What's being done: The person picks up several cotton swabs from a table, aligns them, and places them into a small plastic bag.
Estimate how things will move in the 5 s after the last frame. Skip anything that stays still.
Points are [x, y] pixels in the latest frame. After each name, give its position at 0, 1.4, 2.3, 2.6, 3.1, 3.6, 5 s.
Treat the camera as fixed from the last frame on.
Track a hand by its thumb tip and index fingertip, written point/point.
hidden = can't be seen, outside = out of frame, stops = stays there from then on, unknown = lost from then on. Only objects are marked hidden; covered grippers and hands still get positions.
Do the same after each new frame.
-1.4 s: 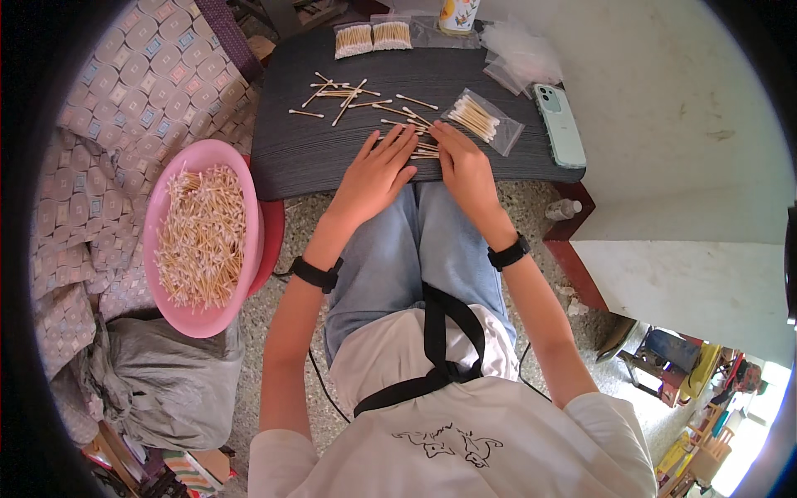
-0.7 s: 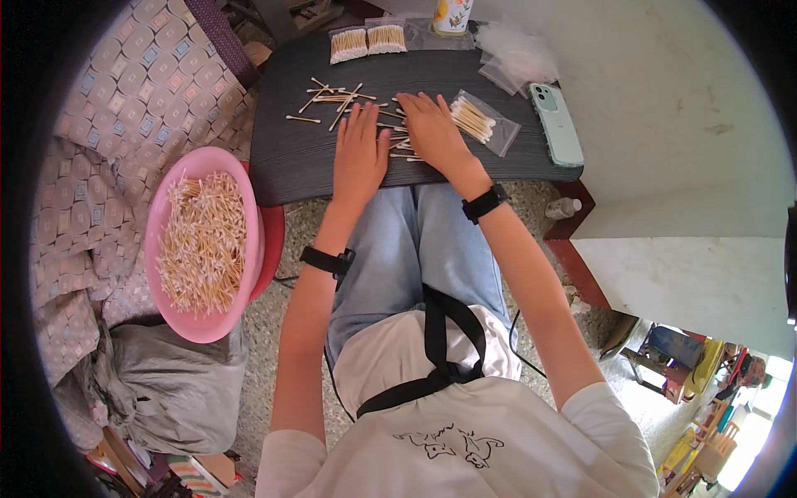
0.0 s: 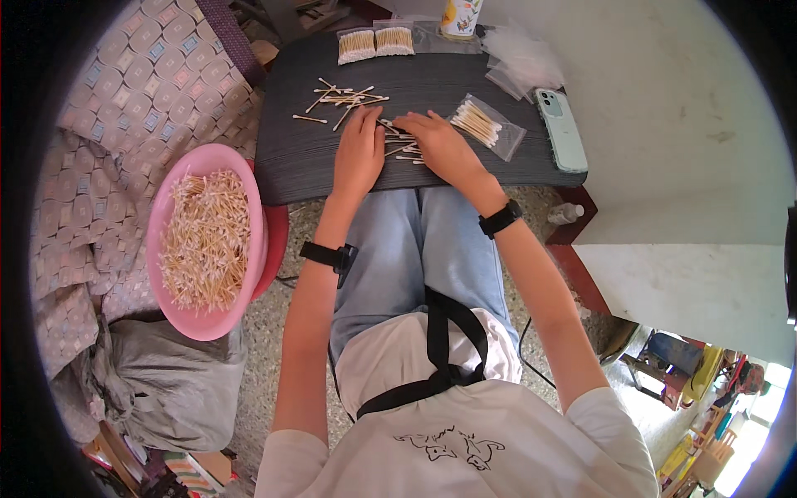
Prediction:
left hand: [381, 125]/[376, 105] [406, 155]/[400, 133] [375, 118]/[378, 102] [366, 124]/[371, 106] [381, 113]/[384, 96] [382, 139]/[372, 112] [399, 168]/[401, 157]
right hand: [419, 140]/[397, 121] [443, 157]/[428, 132] [431, 121]/[428, 102] [400, 178]/[411, 122] [418, 117]/[419, 95] [428, 144]/[428, 114] [436, 164]/[425, 150]

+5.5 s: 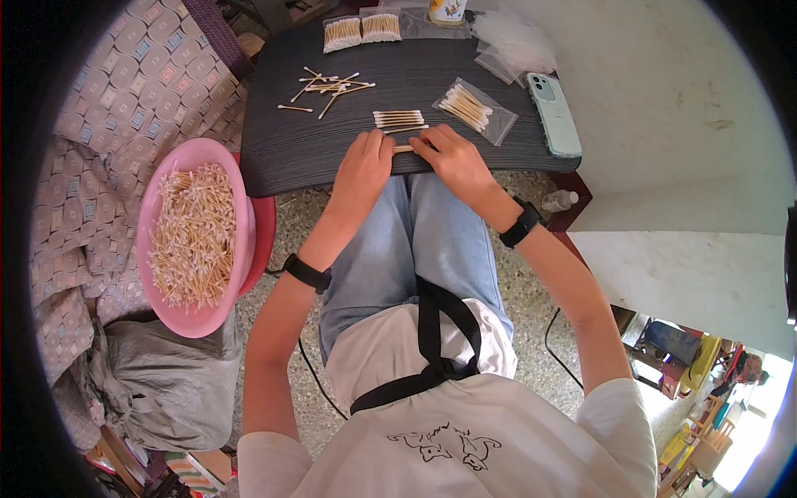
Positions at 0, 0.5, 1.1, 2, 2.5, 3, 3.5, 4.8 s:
small clear plastic bag of cotton swabs: [474, 110] [474, 110] [474, 110] [474, 108] [478, 113] [478, 115] [484, 123] [478, 122]
small bunch of wooden cotton swabs: [402, 148] [408, 160] [435, 194] [513, 139] [525, 155] [513, 153] [512, 148] [509, 135]
left hand: [382, 159]/[388, 142] [393, 169]/[397, 155] [419, 195]/[430, 187] [499, 154]/[495, 133] [489, 154]/[486, 150] [485, 150]/[482, 151] [494, 155]/[487, 153] [497, 159]/[493, 151]
right hand: [429, 160]/[417, 142] [437, 170]/[423, 154] [445, 209]/[441, 193] [524, 145]/[527, 149] [532, 165]/[532, 167] [520, 165]/[517, 166] [519, 160]/[516, 161] [516, 141]/[522, 126]

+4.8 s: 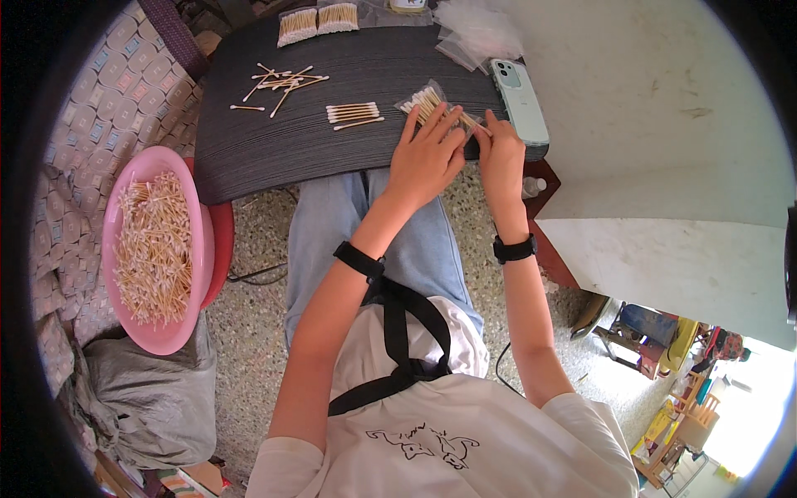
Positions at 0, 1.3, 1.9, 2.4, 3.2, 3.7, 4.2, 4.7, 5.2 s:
small clear plastic bag of cotton swabs: [437, 111] [435, 111] [434, 111] [433, 110] [442, 117] [442, 114] [442, 152] [443, 163] [441, 156]
left hand: [458, 148]/[454, 141] [456, 146]/[456, 139] [455, 145]/[446, 148] [455, 144]/[444, 144] [448, 134]/[445, 117] [420, 115]/[417, 99] [421, 119]/[424, 129] [425, 128]/[423, 143] [415, 128]/[427, 143]
right hand: [478, 129]/[484, 113] [481, 133]/[483, 126] [469, 135]/[469, 122] [462, 126]/[471, 124] [483, 119]/[484, 112] [461, 106]/[461, 102] [468, 128]/[460, 124] [449, 142]/[446, 136] [467, 134]/[447, 129]

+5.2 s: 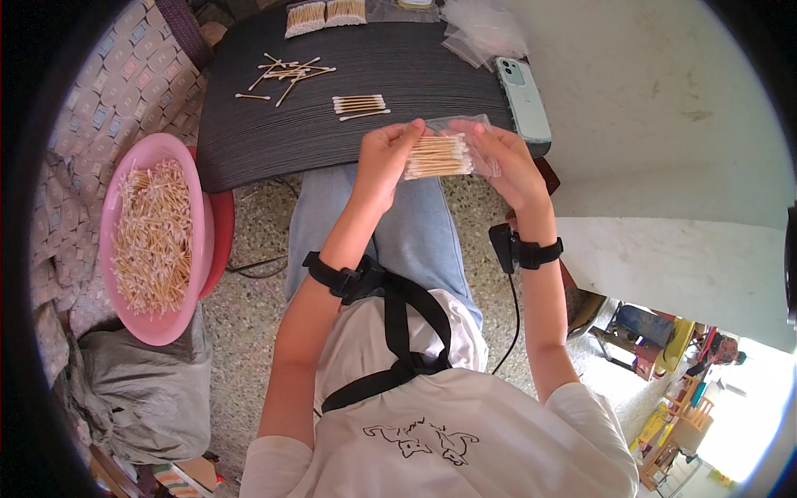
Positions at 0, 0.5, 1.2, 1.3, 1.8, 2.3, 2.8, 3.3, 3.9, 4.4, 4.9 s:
small clear plastic bag of cotton swabs: [446, 149] [438, 150] [442, 151] [442, 152] [436, 156] [459, 104] stops
small bunch of wooden cotton swabs: [360, 106] [360, 106] [360, 106] [360, 106] [360, 106] [360, 106] [362, 105] [356, 110] [356, 118] [389, 156] [400, 168]
left hand: [420, 121]/[432, 137] [413, 124]/[431, 141] [413, 120]/[424, 141] [416, 122]/[423, 141] [414, 117]/[421, 139] [368, 107]/[378, 120] [357, 117]/[353, 88] [347, 118]/[350, 101] [340, 124]/[345, 112] [369, 163]/[386, 139] [385, 170]/[395, 160]
right hand: [472, 129]/[452, 124] [451, 146]/[433, 127] [442, 150]/[441, 142] [444, 151]/[443, 147] [447, 141]/[448, 145] [471, 100]/[480, 100] [378, 115]/[368, 96] [378, 116]/[368, 106] [378, 126]/[372, 114] [406, 154]/[396, 154] [414, 176]/[411, 161]

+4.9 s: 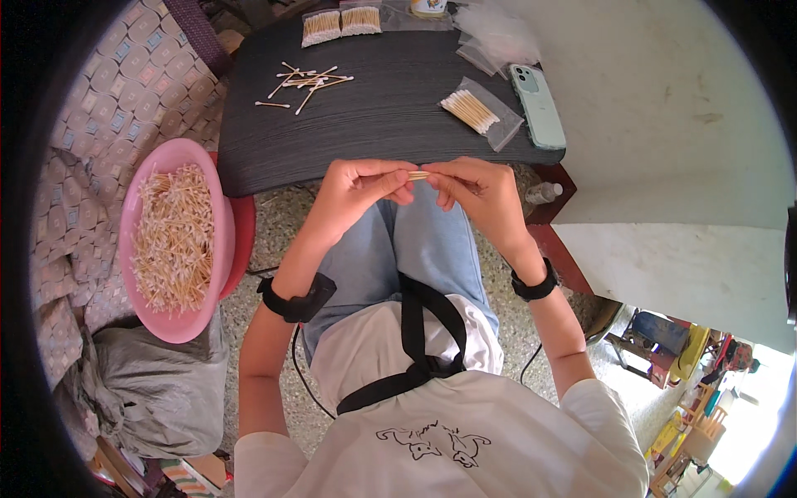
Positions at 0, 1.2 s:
small bunch of wooden cotton swabs: [418, 176] [497, 153]
left hand: [404, 177]/[414, 168] [471, 165]/[469, 149]
right hand: [432, 183]/[430, 169] [508, 163]/[508, 161]

